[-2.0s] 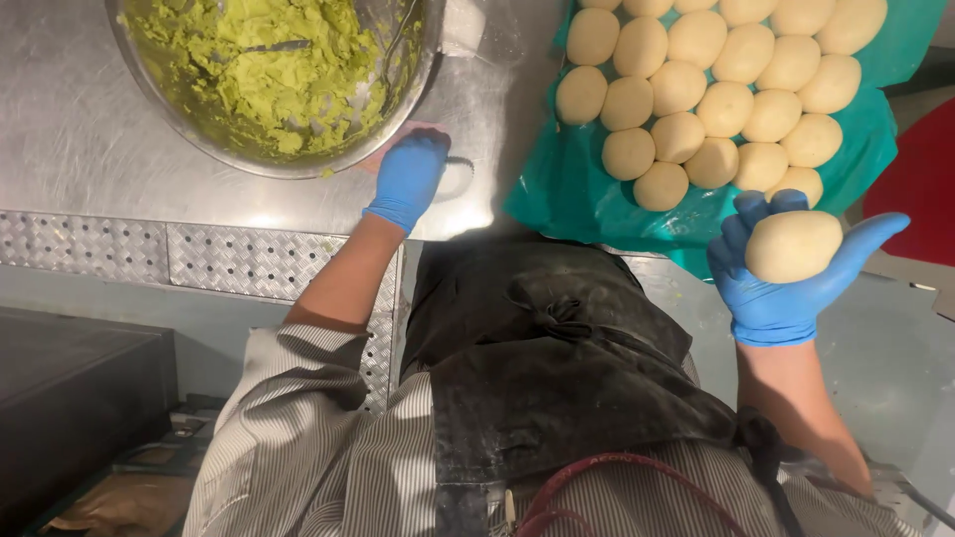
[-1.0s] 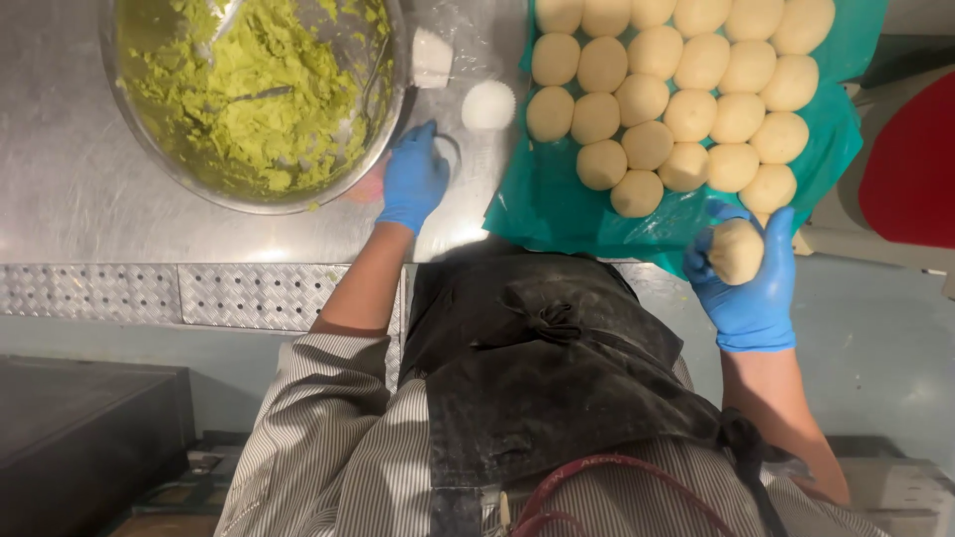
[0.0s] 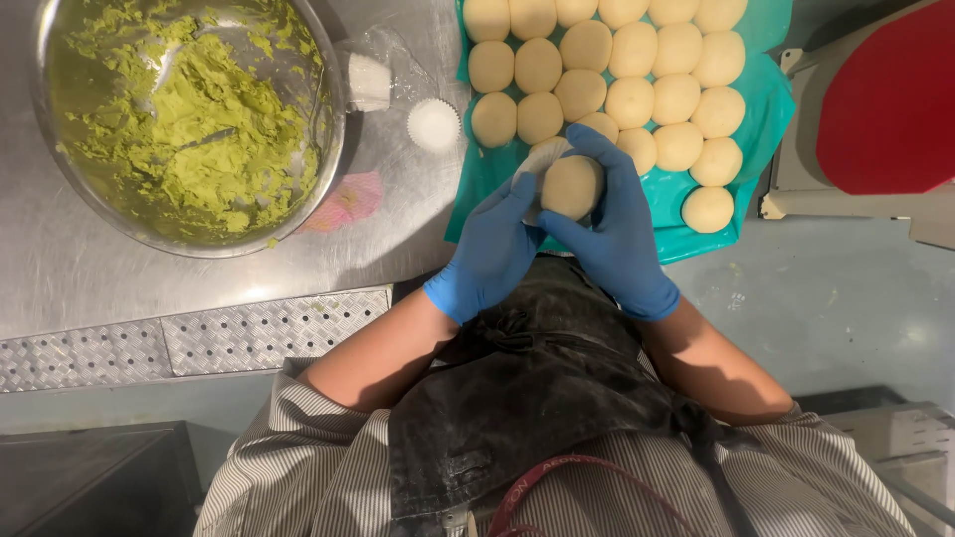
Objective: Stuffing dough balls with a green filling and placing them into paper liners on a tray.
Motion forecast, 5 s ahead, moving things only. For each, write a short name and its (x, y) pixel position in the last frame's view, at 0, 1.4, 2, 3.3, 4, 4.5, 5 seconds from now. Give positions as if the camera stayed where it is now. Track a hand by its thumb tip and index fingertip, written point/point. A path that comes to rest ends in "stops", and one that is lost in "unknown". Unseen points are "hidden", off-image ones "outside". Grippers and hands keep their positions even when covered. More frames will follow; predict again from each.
pale dough ball: (571, 186) hidden hidden (521, 231) stops
pale dough ball: hidden (599, 202) (570, 199) (245, 298) (212, 322) (204, 339) (209, 344)
white paper liner: (540, 167) (522, 233) stops
left hand: (536, 166)/(553, 151) (540, 204)/(566, 163) (549, 227)/(543, 167) (219, 319)/(208, 284) (178, 341)/(170, 303) (190, 352)/(189, 330) (194, 361)/(180, 325)
right hand: (536, 211)/(578, 139) (592, 201)/(617, 192) (581, 197)/(587, 164) (275, 288)/(269, 267) (249, 316)/(250, 285) (230, 348)/(201, 293) (241, 340)/(228, 312)

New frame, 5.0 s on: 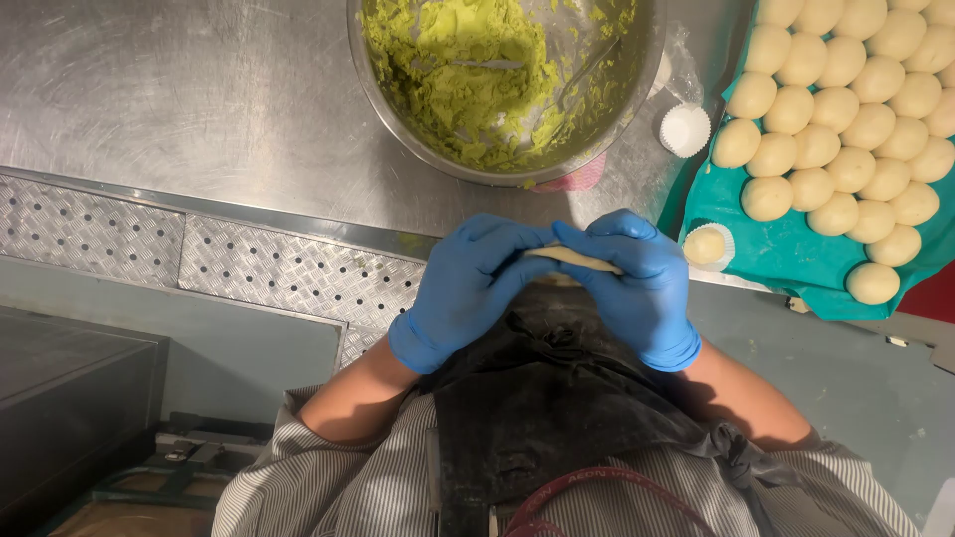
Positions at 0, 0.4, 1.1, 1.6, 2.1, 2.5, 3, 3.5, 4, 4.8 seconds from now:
pale dough ball: (570, 260) (568, 266) (539, 254) (428, 227) (409, 227) (420, 219) (430, 203) (430, 200) (409, 198) (460, 169)
metal spoon: (577, 78) (577, 78) (577, 78) (567, 95) (557, 111) (547, 118) (534, 128) (508, 151) (529, 109) (547, 160)
left hand: (558, 271)/(548, 232) (551, 279)/(539, 244) (505, 254)/(494, 253) (419, 236)/(426, 208) (382, 230)/(410, 205) (387, 219)/(418, 197) (425, 209)/(427, 190) (369, 202)/(421, 174) (360, 200)/(407, 171) (447, 175)/(459, 142)
right hand: (559, 266)/(564, 234) (559, 268)/(568, 237) (527, 264)/(531, 222) (561, 70)/(556, 43) (593, 96)/(594, 89) (520, 117)/(477, 95) (565, 138)/(556, 138) (525, 156)/(519, 158) (574, 122)/(551, 105) (602, 187)/(586, 158)

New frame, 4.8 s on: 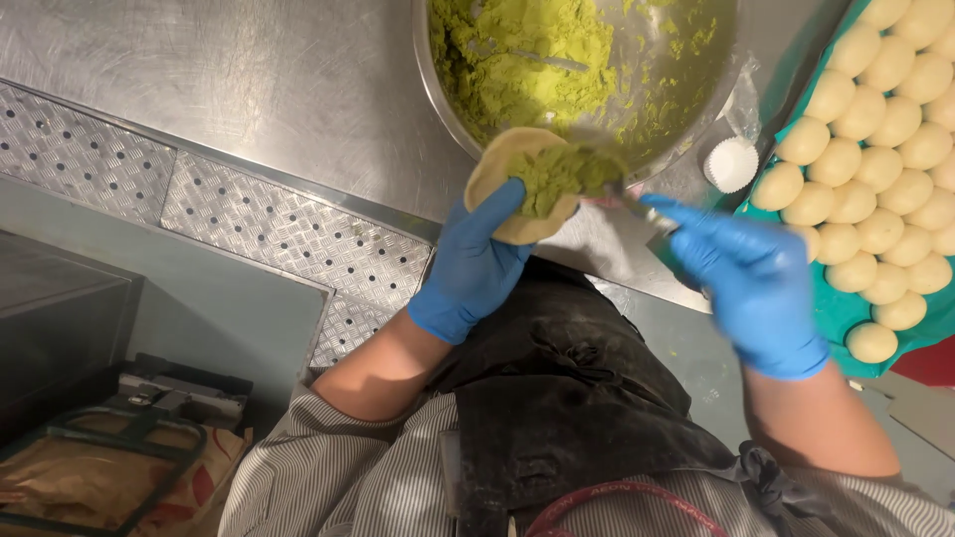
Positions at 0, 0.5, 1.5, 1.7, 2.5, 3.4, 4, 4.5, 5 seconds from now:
pale dough ball: (522, 185) (428, 206) (489, 185) (501, 196) (606, 228) outside outside (947, 394) outside
metal spoon: (619, 194) (621, 184) (626, 165) (625, 148) hidden hidden hidden hidden hidden
left hand: (510, 191)/(524, 154) (412, 216)/(426, 182) (479, 190)/(491, 164) (491, 192)/(504, 163) (603, 232)/(610, 207) outside outside outside outside
right hand: (673, 233)/(661, 198) (607, 152)/(591, 148) (695, 200)/(672, 175) (657, 167)/(647, 156) (699, 242)/(725, 203) outside outside outside outside

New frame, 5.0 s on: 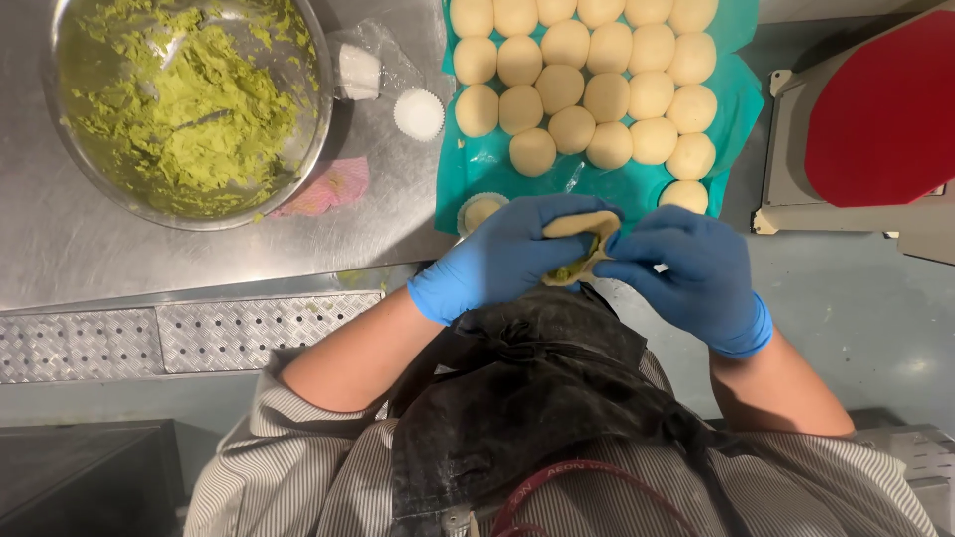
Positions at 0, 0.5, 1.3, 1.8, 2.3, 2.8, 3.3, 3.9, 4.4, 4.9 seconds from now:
pale dough ball: (579, 246) (589, 226) (589, 220) (585, 240) (595, 245) (599, 233) (597, 220) (566, 276) (552, 281) (689, 240)
left hand: (590, 236)/(614, 205) (587, 215)/(614, 181) (587, 203)/(616, 172) (592, 231)/(609, 173) (588, 235)/(630, 214) (598, 219)/(631, 206) (615, 209)/(637, 180) (559, 211)/(635, 175) (515, 162)/(638, 168) (347, 195)/(340, 176)
right hand: (593, 263)/(627, 248) (620, 225)/(632, 202) (615, 225)/(627, 215) (601, 238)/(621, 225) (596, 259)/(604, 221) (606, 257)/(626, 235) (607, 254)/(631, 247) (561, 289)/(579, 252) (546, 297)/(567, 258) (692, 203)/(704, 218)

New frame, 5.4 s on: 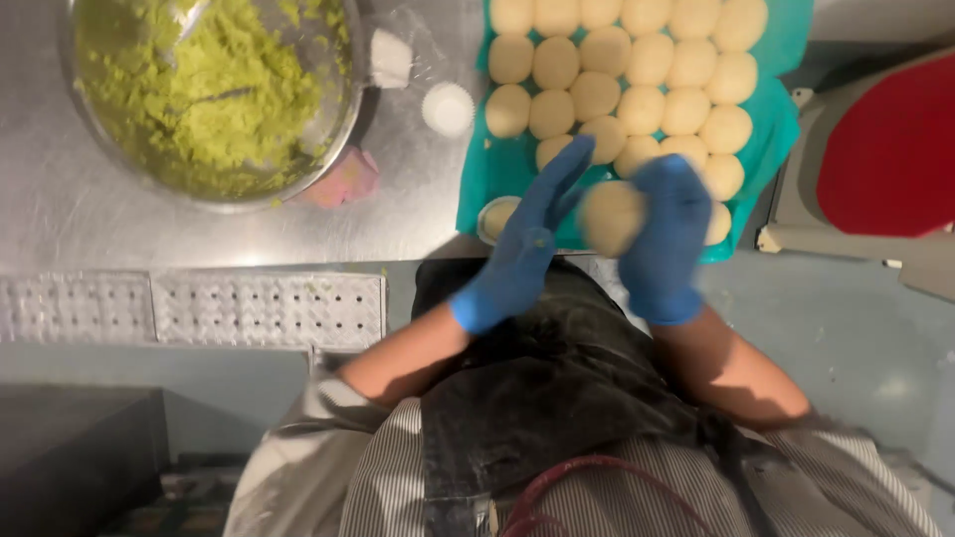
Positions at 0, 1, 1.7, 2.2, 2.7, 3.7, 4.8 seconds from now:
pale dough ball: (612, 218) (590, 266) (584, 305) (641, 267) (687, 237) (647, 247) (686, 233)
left hand: (541, 238)/(567, 151) (561, 192)/(620, 182) (537, 176)/(661, 205) (516, 168)/(635, 187) (454, 146)/(457, 124) (445, 88)/(407, 87) (572, 174)/(593, 154)
right hand: (644, 183)/(633, 195) (633, 254)/(602, 228) (585, 352)/(568, 273) (555, 323)/(560, 260) (678, 226)/(694, 191) (657, 229)/(628, 221) (698, 241)/(667, 206)

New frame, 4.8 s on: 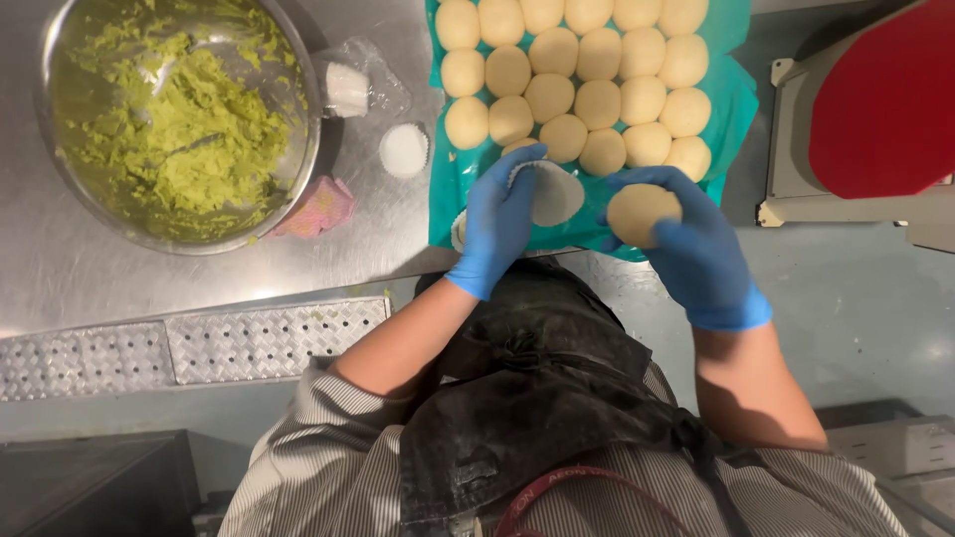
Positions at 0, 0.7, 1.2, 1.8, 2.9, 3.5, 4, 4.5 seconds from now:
pale dough ball: (643, 215) (587, 207) (569, 197) (522, 223) hidden hidden hidden hidden
pale dough ball: (519, 149) (519, 149) (519, 149) (519, 149) hidden hidden (306, 258) (290, 248)
white paper liner: (548, 194) (584, 201) (572, 199) (522, 227) hidden hidden (470, 281) hidden
left hand: (531, 170)/(548, 147) (569, 173)/(592, 158) (529, 193)/(514, 178) (505, 219)/(504, 195) unknown
right hand: (653, 222)/(623, 190) (591, 213)/(610, 171) (579, 186)/(582, 177) (526, 194)/(532, 172) unknown

